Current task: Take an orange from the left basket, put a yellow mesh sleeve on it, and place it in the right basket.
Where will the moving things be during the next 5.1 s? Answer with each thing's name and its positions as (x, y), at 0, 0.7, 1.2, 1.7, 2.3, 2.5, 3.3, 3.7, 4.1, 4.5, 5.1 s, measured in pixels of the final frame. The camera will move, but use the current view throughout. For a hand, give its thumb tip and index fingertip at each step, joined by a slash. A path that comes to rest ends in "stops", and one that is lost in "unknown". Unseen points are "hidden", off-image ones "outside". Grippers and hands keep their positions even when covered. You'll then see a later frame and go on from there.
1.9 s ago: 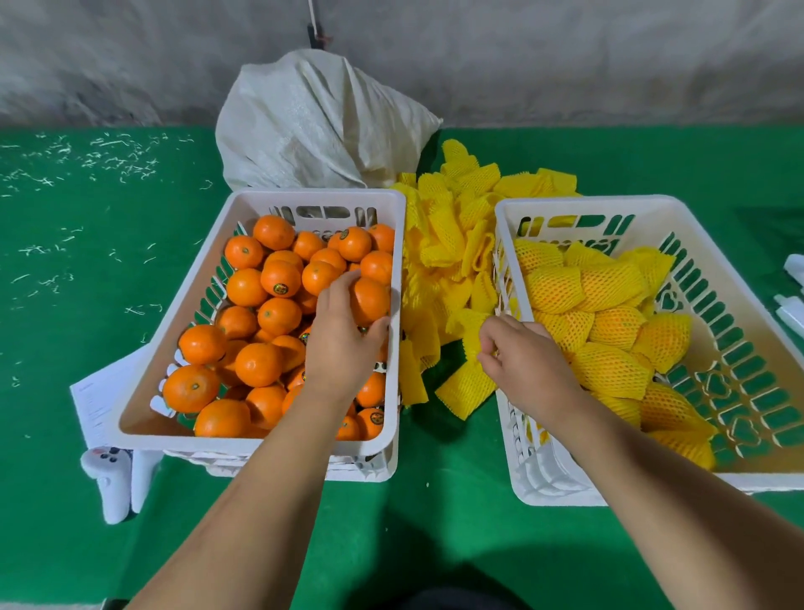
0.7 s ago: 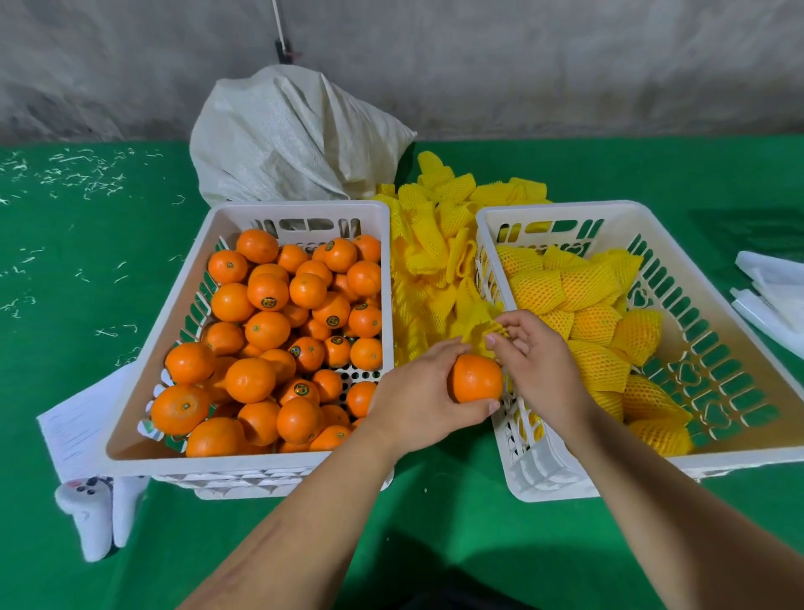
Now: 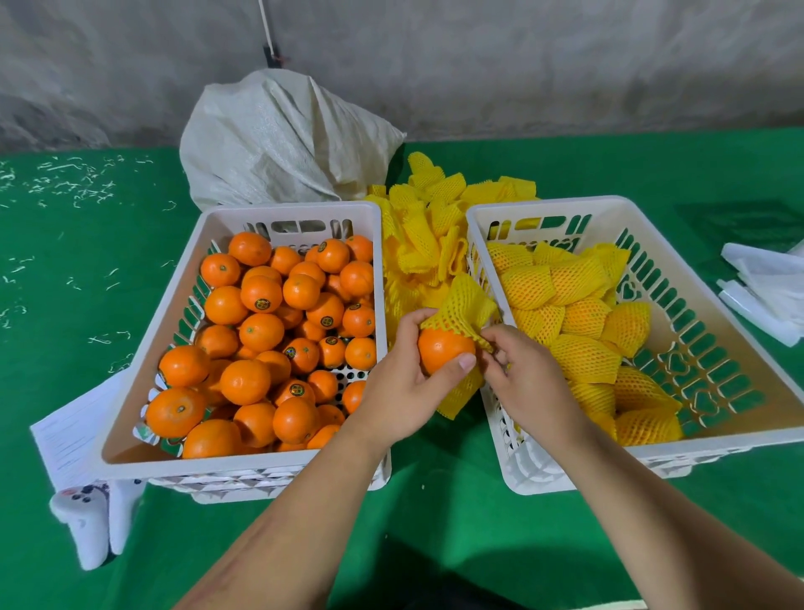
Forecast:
orange: (446, 350) (433, 326) (436, 331) (440, 334) (473, 336) (486, 332) (557, 363) stops
yellow mesh sleeve: (461, 312) (441, 314) (440, 325) (443, 330) (473, 331) (484, 329) (557, 363) stops
yellow mesh sleeve: (460, 395) (460, 395) (460, 395) (460, 395) (460, 395) (460, 395) (460, 395) (460, 395) (460, 395) (419, 360) (446, 354)
left hand: (471, 354)/(437, 307) (445, 343)/(413, 312) (458, 358)/(415, 311) (457, 366)/(416, 306) (442, 359)/(422, 287) (446, 367)/(453, 339) (415, 326)/(421, 316) (365, 352)/(363, 338) (359, 450)/(371, 389) (365, 445)/(370, 397) (357, 436)/(368, 398)
right hand: (481, 353)/(478, 336) (460, 382)/(467, 362) (474, 370)/(471, 355) (476, 375)/(474, 353) (467, 355)/(481, 303) (478, 349)/(506, 299) (478, 382)/(461, 336) (436, 435)/(418, 399) (453, 428)/(444, 404) (425, 354)/(423, 350) (460, 348)/(446, 331)

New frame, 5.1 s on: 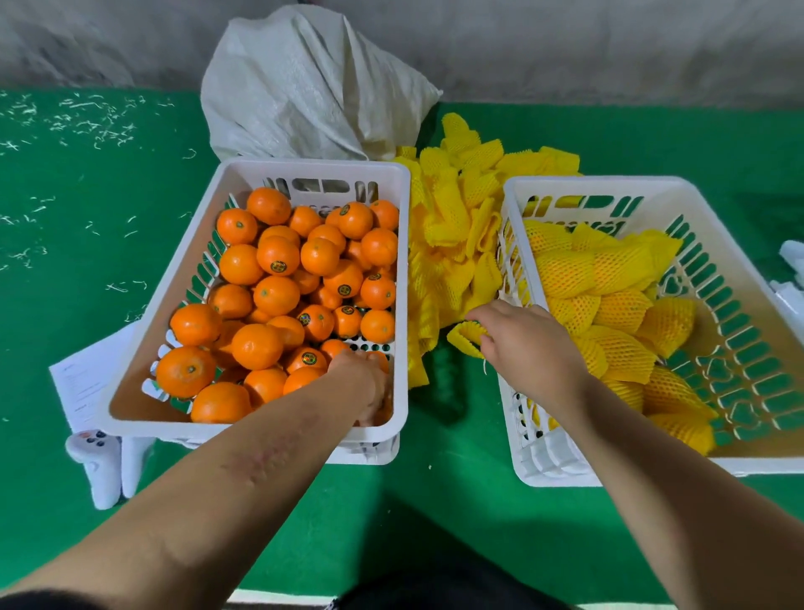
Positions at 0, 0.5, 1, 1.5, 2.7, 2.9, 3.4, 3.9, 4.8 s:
orange: hidden hidden hidden (370, 313) (462, 304) (453, 300) (451, 294) (464, 303) (480, 292)
yellow mesh sleeve: (469, 338) (469, 331) (469, 329) (468, 331) (482, 264) (486, 264) (474, 272) (479, 268) (486, 279)
left hand: (367, 411)/(381, 373) (377, 410)/(387, 373) (379, 406)/(384, 351) (374, 340)/(361, 293) (491, 321)/(446, 272) (488, 308)/(454, 262) (472, 314)/(443, 267) (484, 328)/(458, 266) (495, 326)/(459, 267)
right hand: (484, 332)/(470, 313) (484, 326)/(475, 305) (484, 323)/(477, 303) (484, 321)/(478, 309) (497, 306)/(502, 300) (492, 315)/(498, 305) (481, 328)/(491, 325) (483, 323)/(488, 280) (505, 320)/(518, 302)

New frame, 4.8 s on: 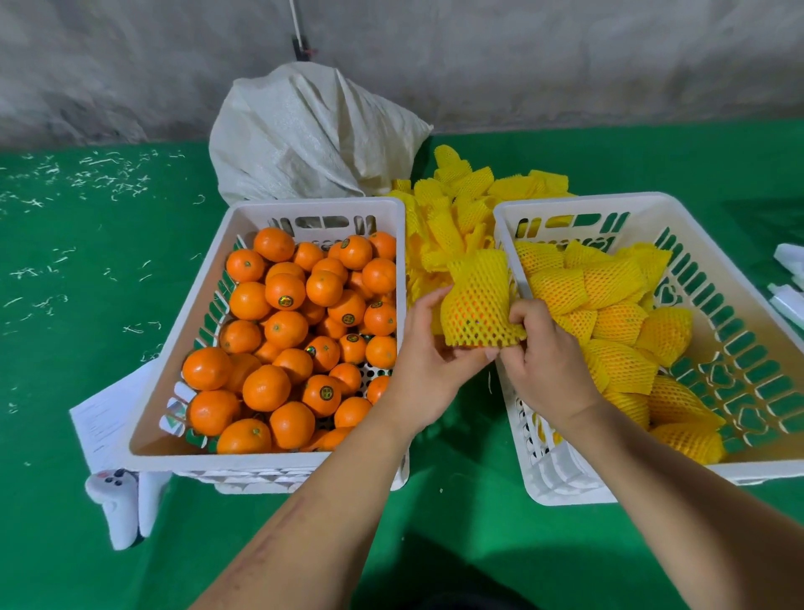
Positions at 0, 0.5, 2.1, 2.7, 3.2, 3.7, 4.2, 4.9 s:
orange: (476, 313) (473, 319) (550, 333) (606, 330) stops
yellow mesh sleeve: (480, 301) (476, 312) (549, 324) (606, 330) stops
yellow mesh sleeve: hidden hidden hidden hidden hidden (432, 361) (424, 375) (446, 345)
left hand: (491, 345)/(453, 291) (502, 334)/(458, 288) (514, 385)/(512, 388) (379, 414)/(381, 385) (377, 421)/(373, 407) (360, 409)/(360, 405) (375, 392)/(350, 398) (427, 370)/(451, 362)
right hand: (501, 339)/(510, 321) (505, 333)/(511, 304) (565, 325)/(580, 300) (484, 399)/(469, 364) (416, 419)/(413, 386) (432, 360)/(443, 346) (429, 374)/(431, 365) (448, 341)/(456, 341)

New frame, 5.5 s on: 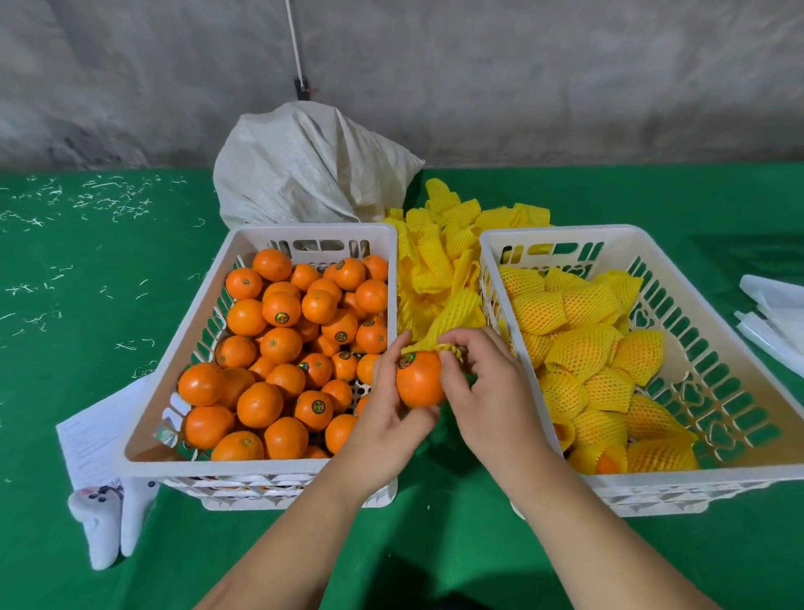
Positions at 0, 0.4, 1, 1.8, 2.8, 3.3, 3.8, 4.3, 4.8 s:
orange: (421, 379) (397, 372) (435, 167) (412, 219) (409, 226) (422, 232) (507, 292) (666, 384) (666, 384)
yellow mesh sleeve: (452, 321) (407, 323) (458, 59) (414, 171) (412, 215) (424, 234) (507, 292) (666, 384) (666, 384)
left hand: (436, 404)/(413, 334) (430, 360)/(394, 331) (464, 107)/(392, 39) (485, 219)/(391, 128) (471, 242)/(372, 152) (466, 261)/(387, 182) (478, 337)/(423, 241) (374, 435)/(377, 399) (358, 445)/(350, 405)
right hand: (444, 351)/(440, 340) (413, 356)/(413, 324) (566, 38)/(539, 16) (496, 175)/(494, 123) (470, 251)/(489, 194) (472, 279)/(482, 276) (503, 300)/(511, 276) (482, 386)/(493, 338) (481, 409)/(477, 358)

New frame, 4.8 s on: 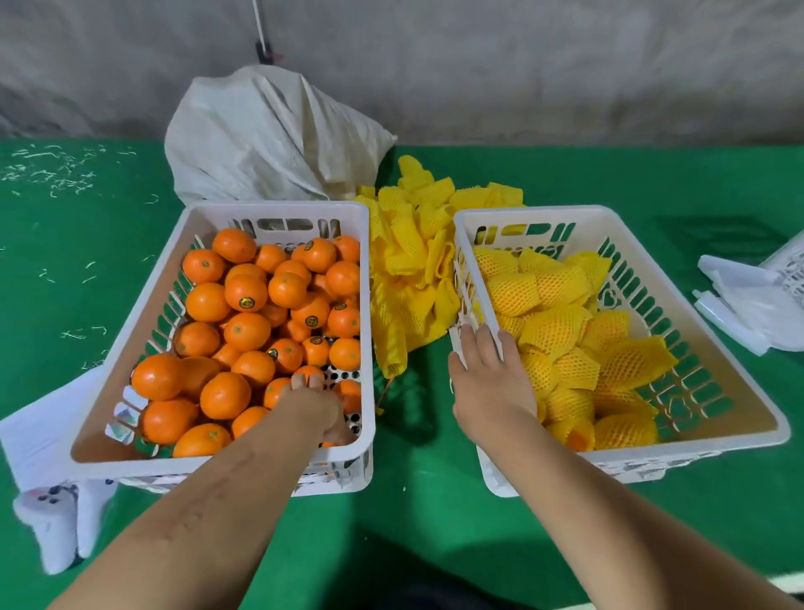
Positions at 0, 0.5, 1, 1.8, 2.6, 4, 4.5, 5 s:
orange: hidden hidden hidden (369, 320) (408, 383) (404, 348) (388, 346) (384, 335)
yellow mesh sleeve: hidden hidden hidden (410, 361) (435, 334) (402, 324) (388, 332) (384, 332)
left hand: (331, 431)/(323, 391) (324, 426)/(323, 388) (354, 398)/(334, 360) (367, 304)/(369, 292) (406, 362)/(432, 353) (420, 366)/(395, 332) (394, 373)/(374, 329) (407, 367)/(369, 313)
right hand: (456, 392)/(452, 341) (403, 434)/(399, 392) (395, 386)/(386, 352) (413, 336)/(414, 329) (432, 337)/(446, 331) (421, 362)/(418, 314) (406, 379)/(412, 332) (407, 388)/(406, 358)

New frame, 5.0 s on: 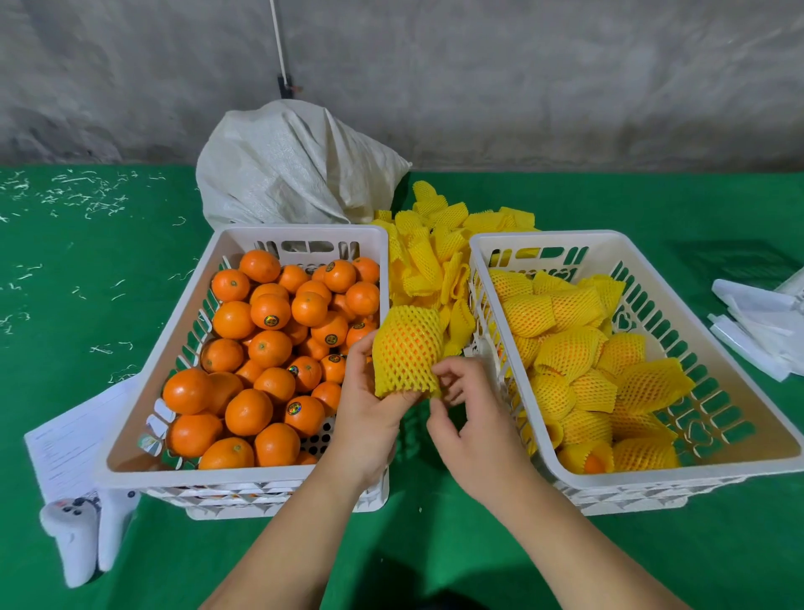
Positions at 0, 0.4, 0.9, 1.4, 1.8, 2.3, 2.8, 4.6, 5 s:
orange: (407, 353) (425, 368) (504, 361) hidden hidden hidden hidden hidden hidden
yellow mesh sleeve: (407, 351) (425, 365) (501, 357) hidden hidden hidden hidden hidden hidden
pile of yellow mesh sleeves: (430, 255) (430, 255) (430, 255) (430, 255) (430, 255) (430, 255) (430, 255) (449, 245) (444, 254)
left hand: (429, 385)/(392, 333) (431, 397)/(408, 338) (451, 403)/(450, 362) (425, 372)/(430, 354) (422, 374)/(430, 357) (423, 370)/(428, 355) (393, 339)/(397, 331) (446, 247)/(431, 211) unknown
right hand: (429, 406)/(429, 376) (400, 399)/(430, 337) (485, 388)/(524, 327) (504, 416)/(535, 362) (495, 409)/(533, 349) (498, 404)/(529, 349) (421, 374)/(422, 320) (469, 238)/(476, 232) (441, 260)/(462, 245)

